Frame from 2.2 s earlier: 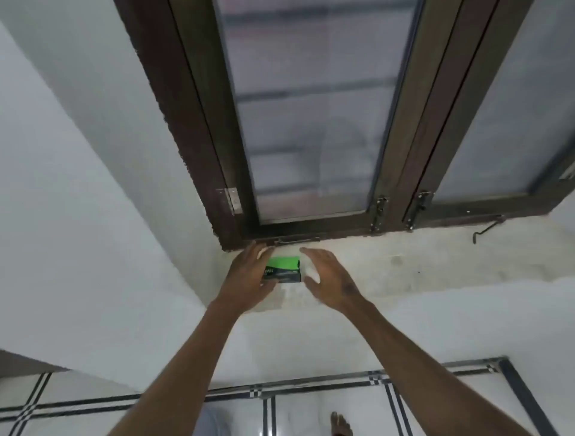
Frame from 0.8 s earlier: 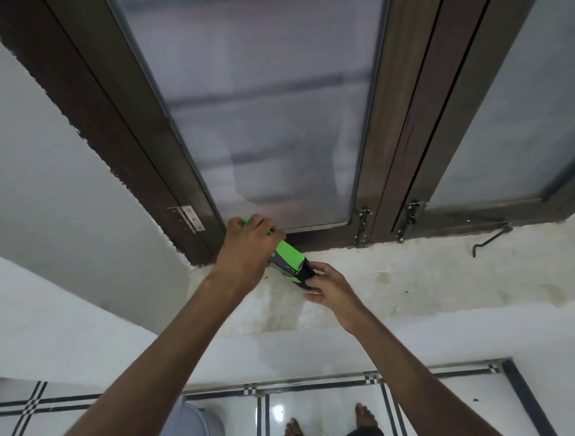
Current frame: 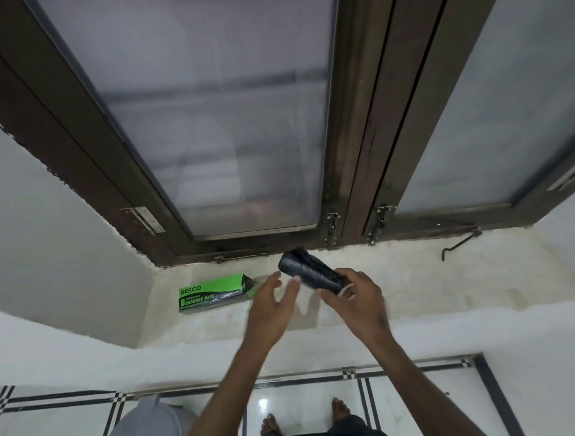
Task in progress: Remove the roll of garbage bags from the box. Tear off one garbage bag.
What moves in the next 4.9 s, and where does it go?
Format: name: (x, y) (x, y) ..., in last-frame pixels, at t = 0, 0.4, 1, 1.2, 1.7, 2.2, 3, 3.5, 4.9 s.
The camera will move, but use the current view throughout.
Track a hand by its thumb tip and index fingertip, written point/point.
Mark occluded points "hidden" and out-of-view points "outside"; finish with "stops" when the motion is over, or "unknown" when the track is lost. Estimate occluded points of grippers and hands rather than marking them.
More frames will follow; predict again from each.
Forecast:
roll of black garbage bags: (312, 271) (328, 281) (309, 282) (314, 282) (330, 284) (329, 286) (324, 286) (332, 289) (322, 278)
black garbage bag: hidden hidden (369, 271) (389, 269) (425, 265) (420, 271) (432, 266) (450, 258) (449, 272)
left hand: (298, 276)/(292, 274) (330, 272)/(335, 274) (328, 264)/(326, 270) (334, 267)/(327, 271) (350, 271)/(342, 271) (337, 272)/(338, 274) (337, 269)/(335, 277) (345, 272)/(346, 271) (328, 258)/(326, 259)
right hand: (320, 291)/(332, 272) (338, 274)/(339, 267) (421, 243)/(414, 241) (458, 239)/(454, 238) (394, 253)/(390, 240) (379, 266)/(387, 265) (417, 252)/(422, 248) (350, 276)/(346, 252) (340, 268)/(343, 276)

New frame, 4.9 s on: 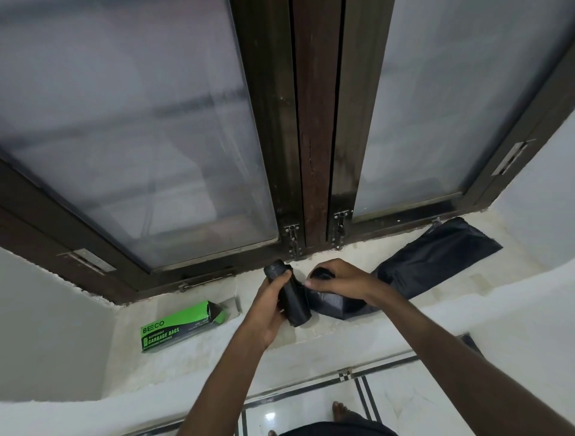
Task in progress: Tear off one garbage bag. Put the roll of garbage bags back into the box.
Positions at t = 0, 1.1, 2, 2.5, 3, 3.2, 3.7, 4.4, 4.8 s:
green and black garbage bag box: (179, 325) (179, 325) (179, 325) (179, 325) (179, 325) (179, 325) (179, 325) (170, 329) (168, 331)
roll of black garbage bags: (288, 293) (289, 293) (289, 291) (279, 296) (271, 285) (261, 281) (243, 297) (249, 294) (227, 308)
black garbage bag: (409, 270) (411, 270) (412, 269) (419, 264) (381, 276) stops
left hand: (291, 272)/(292, 272) (290, 273)/(294, 273) (291, 269)/(294, 271) (283, 276)/(288, 281) (268, 268)/(270, 267) (255, 272)/(256, 262) (224, 288)/(228, 290) (222, 324)/(215, 295) (225, 335)/(214, 293)
right hand: (305, 281)/(309, 287) (314, 273)/(316, 276) (314, 267)/(315, 268) (312, 268)/(321, 265) (282, 299)/(299, 264) (272, 299)/(277, 274) (260, 292)/(263, 285) (254, 295)/(255, 293) (234, 313)/(231, 304)

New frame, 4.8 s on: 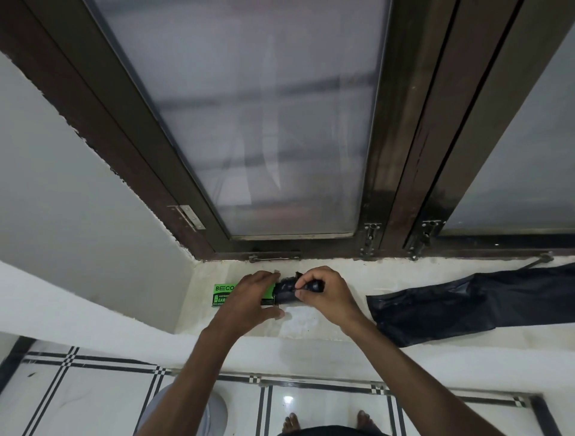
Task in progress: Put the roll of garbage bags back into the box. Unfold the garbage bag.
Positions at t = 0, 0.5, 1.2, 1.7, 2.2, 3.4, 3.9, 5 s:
roll of black garbage bags: (292, 289) (276, 295) hidden hidden hidden hidden hidden hidden
black garbage bag: (479, 303) (479, 303) (479, 303) (479, 303) (479, 303) (504, 304) outside hidden
left hand: (284, 313)/(279, 271) (285, 318)/(281, 272) (277, 302)/(276, 293) (279, 316)/(275, 269) (281, 313)/(272, 265) (496, 333)/(506, 337) (501, 425)/(492, 410) outside
right hand: (296, 295)/(297, 286) (290, 295)/(283, 282) (299, 296)/(289, 287) (278, 299)/(278, 282) (281, 297)/(279, 264) outside outside/(516, 411) outside

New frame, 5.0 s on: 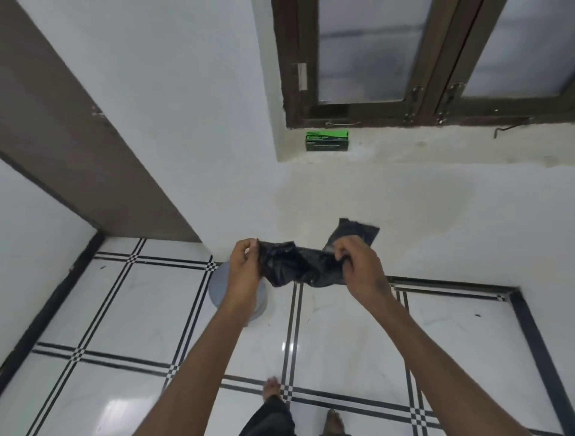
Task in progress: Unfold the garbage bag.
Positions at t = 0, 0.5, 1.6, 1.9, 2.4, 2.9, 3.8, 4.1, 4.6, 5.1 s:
black garbage bag: (304, 263) (193, 306) (181, 231) (181, 179) (174, 265) (159, 266) (165, 257) (172, 278) (182, 268) (207, 263)
left hand: (256, 242)/(263, 243) (150, 282)/(162, 275) (129, 224)/(133, 217) (119, 214)/(128, 208) (116, 268)/(124, 267) (89, 301)/(94, 298) (103, 265)/(107, 250) (103, 298)/(117, 288) (132, 278)/(136, 270) (164, 269)/(167, 260)
right hand: (354, 264)/(339, 260) (272, 279)/(252, 270) (234, 232)/(234, 234) (234, 193)/(229, 166) (225, 268)/(225, 269) (220, 282)/(221, 279) (219, 265)/(227, 248) (223, 276)/(226, 271) (228, 270)/(233, 250) (238, 270)/(248, 253)

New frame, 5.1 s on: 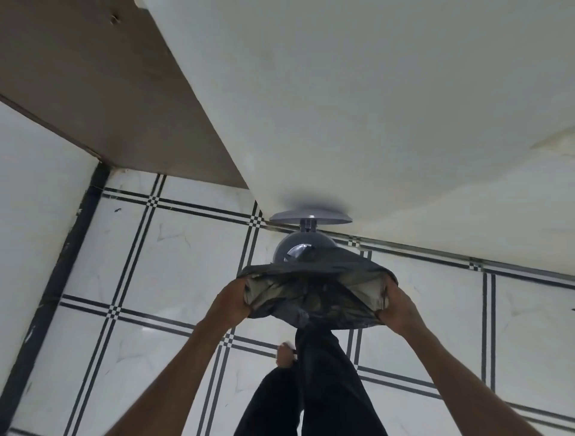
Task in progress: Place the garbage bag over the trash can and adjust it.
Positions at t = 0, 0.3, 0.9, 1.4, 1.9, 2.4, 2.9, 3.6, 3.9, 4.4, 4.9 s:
black garbage bag: (318, 289) (315, 290) (311, 288) (312, 260) (312, 249) (311, 251) (311, 266) (311, 260) (311, 261) (312, 253) (309, 253)
left hand: (260, 304)/(255, 279) (267, 302)/(264, 281) (272, 282)/(274, 270) (270, 256)/(278, 242) (272, 245)/(279, 240) (273, 245)/(276, 244) (265, 269)/(279, 250) (278, 253)/(288, 238) (279, 249)/(287, 235) (277, 239)/(282, 227) (280, 240)/(287, 235)
right hand: (373, 311)/(380, 277) (369, 318)/(369, 286) (346, 301)/(351, 284) (350, 269)/(348, 253) (351, 260)/(343, 245) (352, 270)/(345, 261) (349, 284)/(348, 259) (346, 252)/(348, 262) (350, 258)/(344, 241) (352, 248)/(342, 245) (344, 259)/(338, 259)

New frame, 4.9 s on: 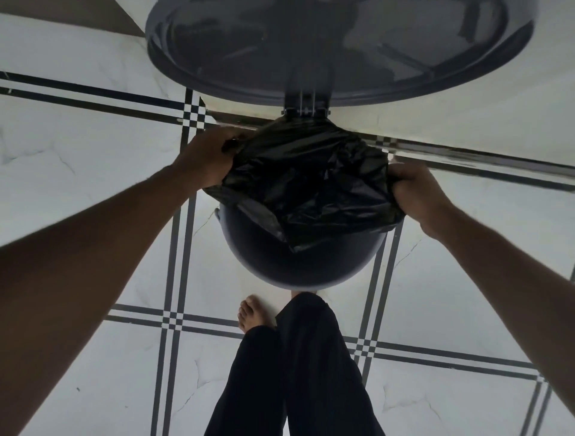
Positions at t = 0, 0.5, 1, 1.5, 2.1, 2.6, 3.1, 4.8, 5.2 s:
black garbage bag: (307, 180) (306, 196) (305, 187) (307, 194) (306, 200) (307, 201) (312, 202) (324, 221) (315, 219)
left hand: (233, 148)/(250, 137) (229, 198)/(221, 177) (215, 166)/(231, 156) (221, 219)/(225, 200) (230, 260)/(212, 230) (239, 251)/(222, 227) (236, 243)/(225, 210) unknown
right hand: (391, 191)/(375, 190) (395, 233)/(381, 216) (390, 235)/(382, 212) (388, 242)/(371, 228) (373, 268)/(379, 238) (361, 269)/(378, 242) (358, 272)/(357, 263) (374, 250)/(404, 204) (374, 252)/(404, 204)

